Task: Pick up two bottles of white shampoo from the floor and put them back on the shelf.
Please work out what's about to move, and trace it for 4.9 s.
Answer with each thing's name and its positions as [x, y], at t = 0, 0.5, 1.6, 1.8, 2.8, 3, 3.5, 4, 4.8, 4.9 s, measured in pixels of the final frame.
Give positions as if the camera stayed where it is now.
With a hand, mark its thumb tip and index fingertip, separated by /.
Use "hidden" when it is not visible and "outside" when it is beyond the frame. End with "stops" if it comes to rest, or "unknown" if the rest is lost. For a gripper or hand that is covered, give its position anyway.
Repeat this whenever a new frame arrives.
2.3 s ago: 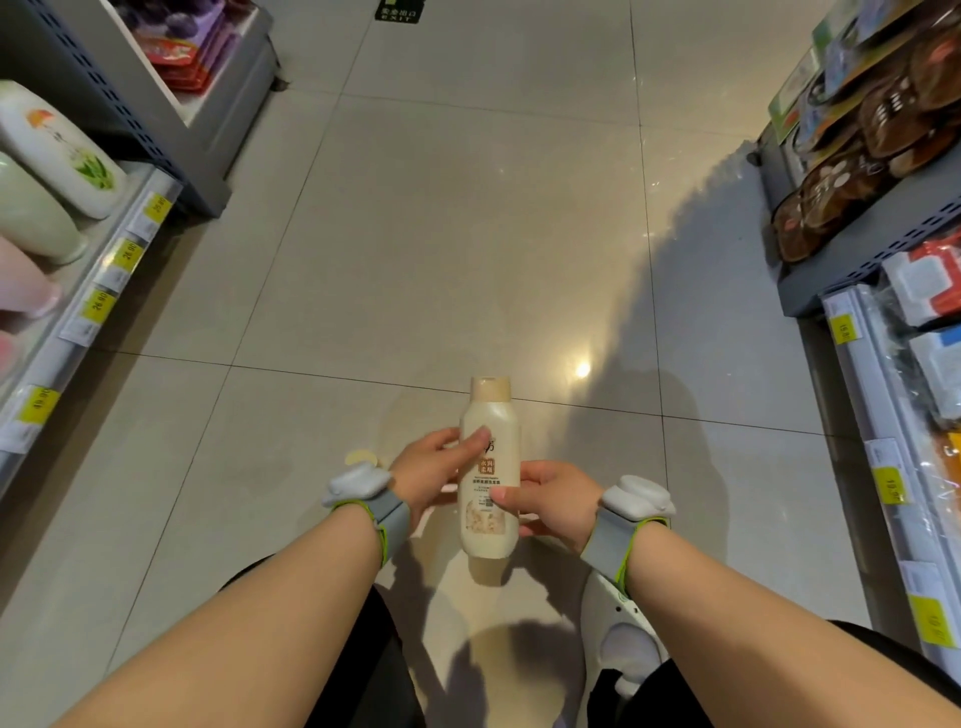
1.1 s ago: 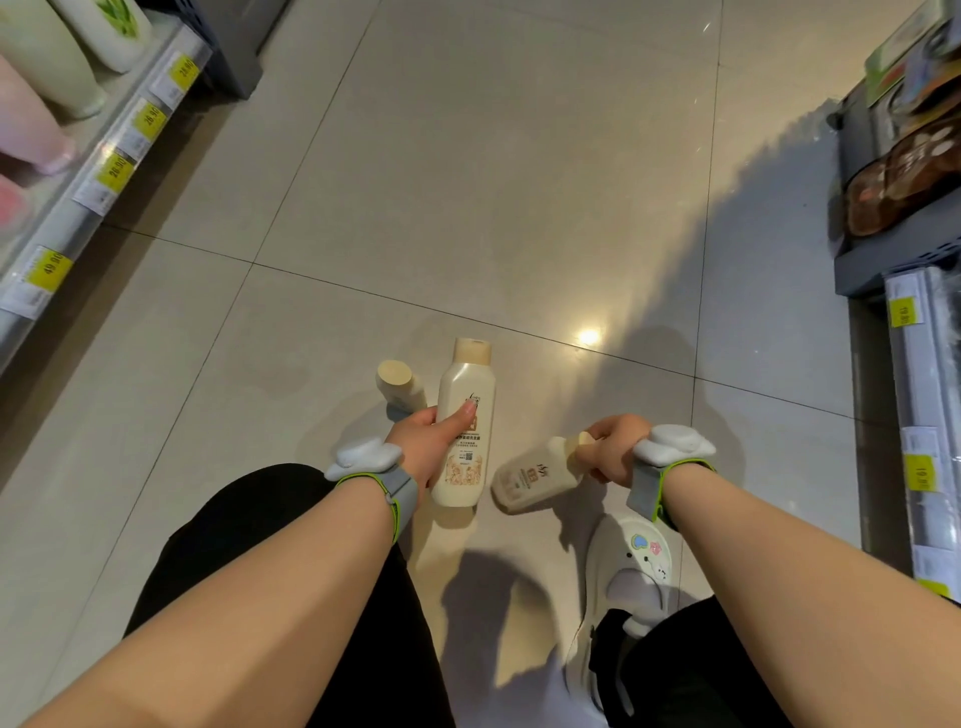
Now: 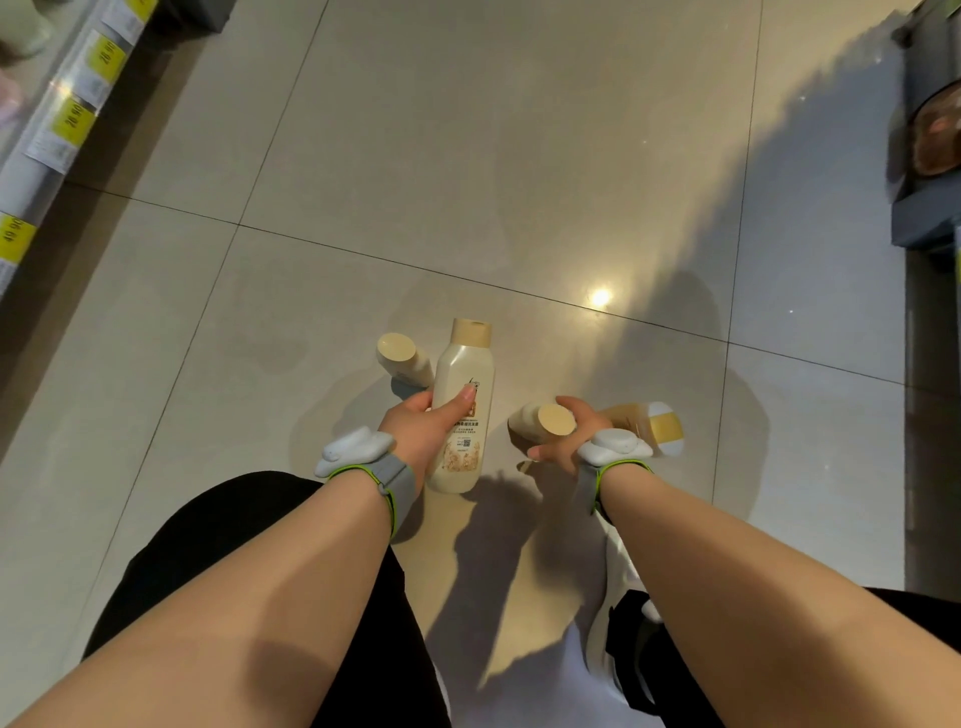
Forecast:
white shampoo bottle with beige cap: [461, 408] [457, 417] [627, 265] hidden hidden hidden hidden hidden hidden hidden
white shampoo bottle with beige cap: [539, 425] [536, 441] outside hidden hidden hidden hidden hidden hidden hidden
left hand: [474, 387]/[466, 395] [470, 397]/[465, 406] [694, 298]/[606, 319] unknown
right hand: [526, 460]/[557, 404] [529, 456]/[535, 439] [786, 308]/[805, 291] unknown

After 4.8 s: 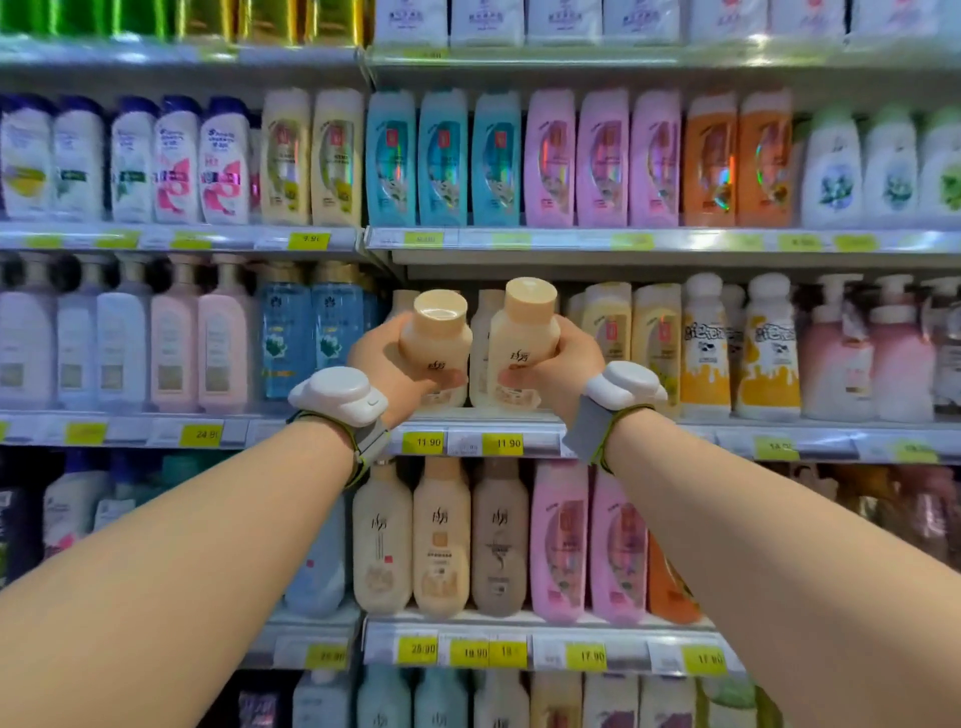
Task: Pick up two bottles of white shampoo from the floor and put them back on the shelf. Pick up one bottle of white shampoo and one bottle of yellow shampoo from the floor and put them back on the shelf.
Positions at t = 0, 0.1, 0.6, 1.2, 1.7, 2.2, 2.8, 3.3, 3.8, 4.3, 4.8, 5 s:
white shampoo bottle with beige cap: [435, 348] [437, 350] [443, 348] [444, 351] [416, 347] [397, 345] [395, 344] [395, 347] [395, 353] [395, 353] hidden hidden
white shampoo bottle with beige cap: [521, 344] [514, 342] [494, 349] [490, 352] [482, 351] [449, 351] [445, 351] [445, 351] [446, 352] [446, 352] hidden hidden
left hand: [455, 374]/[442, 337] [459, 371]/[442, 333] [465, 353]/[448, 342] [474, 375]/[453, 359] [443, 392]/[390, 350] [420, 390]/[364, 341] [414, 391]/[365, 350] [412, 393]/[365, 352] [417, 449]/[390, 400] [514, 588]/[493, 524] outside outside
right hand: [500, 379]/[517, 332] [494, 370]/[509, 324] [479, 360]/[489, 344] [480, 393]/[486, 375] [469, 394]/[468, 376] [446, 395]/[445, 372] [443, 398]/[443, 373] [442, 384]/[446, 375] [468, 466]/[495, 408] [601, 622]/[632, 564] outside outside

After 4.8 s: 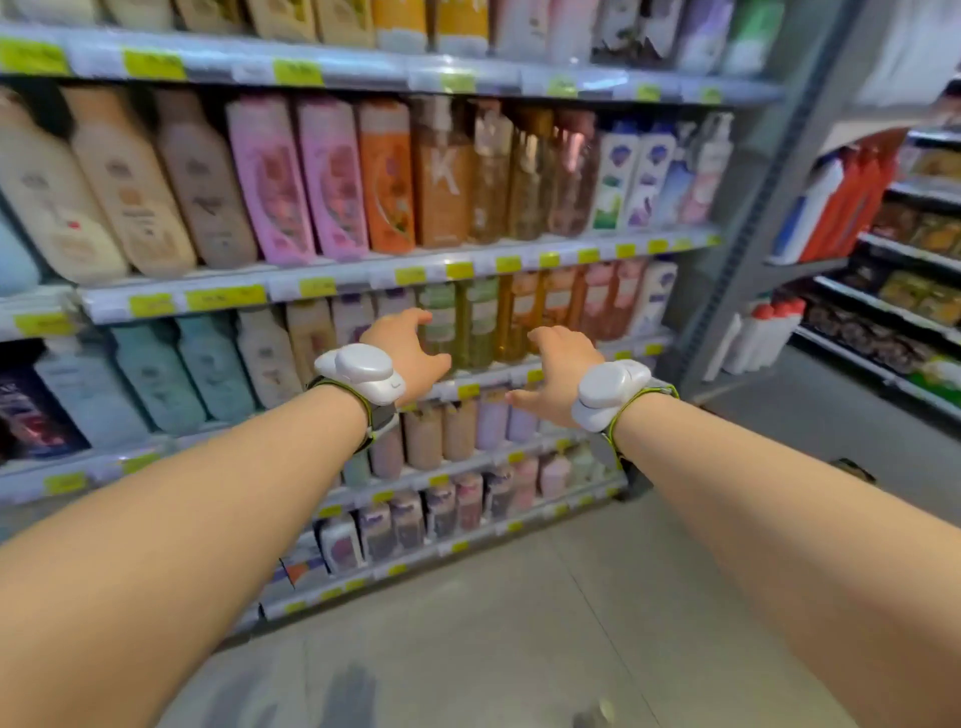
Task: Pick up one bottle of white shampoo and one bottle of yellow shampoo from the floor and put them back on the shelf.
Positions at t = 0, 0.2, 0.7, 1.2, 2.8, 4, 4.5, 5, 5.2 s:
left hand: [449, 350]/[429, 308] [544, 422]/[522, 375] [660, 557]/[643, 506] [656, 591]/[652, 555] [603, 716]/[614, 687] outside/[600, 701] outside/[591, 714] [599, 720]/[591, 709] [605, 718]/[595, 714]
right hand: [502, 388]/[533, 336] [597, 464]/[627, 421] [716, 601]/[757, 570] [733, 664]/[779, 660] outside outside outside outside outside

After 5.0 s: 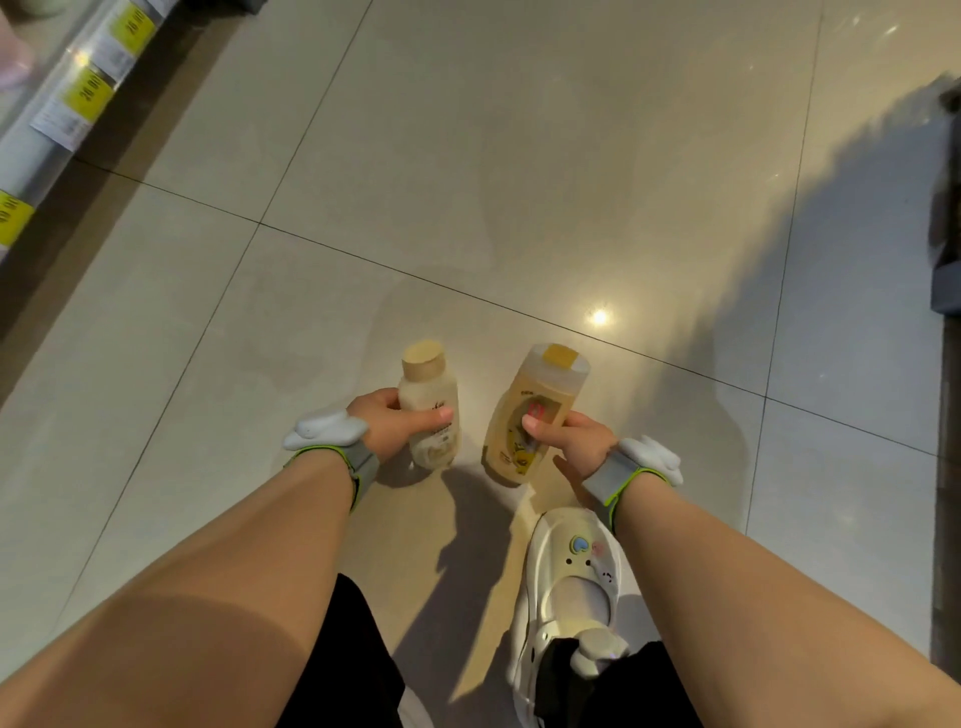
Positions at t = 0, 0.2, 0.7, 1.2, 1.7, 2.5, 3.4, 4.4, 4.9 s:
white shampoo bottle with beige cap: [429, 407] [436, 416] [458, 383] [481, 297] hidden hidden hidden hidden hidden
yellow shampoo bottle: [533, 414] [541, 404] [545, 382] [751, 231] hidden hidden hidden hidden hidden
left hand: [449, 408]/[428, 398] [454, 402]/[437, 404] [491, 351]/[473, 375] [570, 205]/[499, 281] unknown
right hand: [525, 424]/[525, 415] [531, 411]/[528, 405] [520, 396]/[522, 388] [683, 299]/[711, 290] unknown

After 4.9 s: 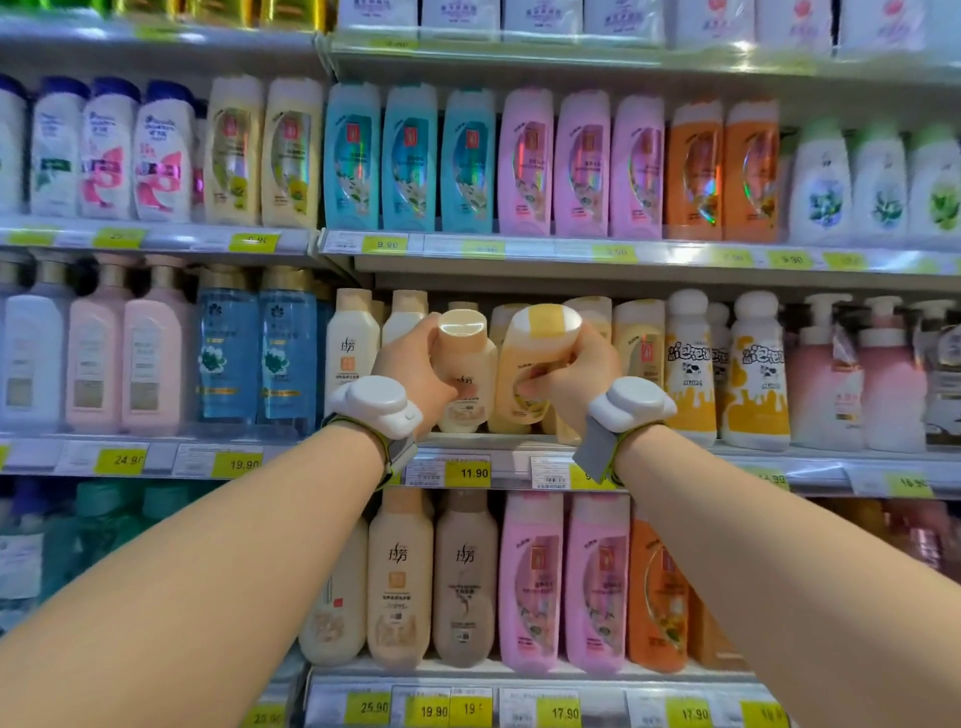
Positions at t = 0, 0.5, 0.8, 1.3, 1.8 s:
left hand: [459, 383]/[458, 329] [488, 355]/[461, 331] [483, 327]/[459, 314] [478, 301]/[467, 281] [480, 300]/[474, 296]
right hand: [522, 381]/[538, 337] [514, 375]/[528, 350] [524, 329]/[541, 292] [518, 289]/[519, 279] [524, 294]/[522, 304]

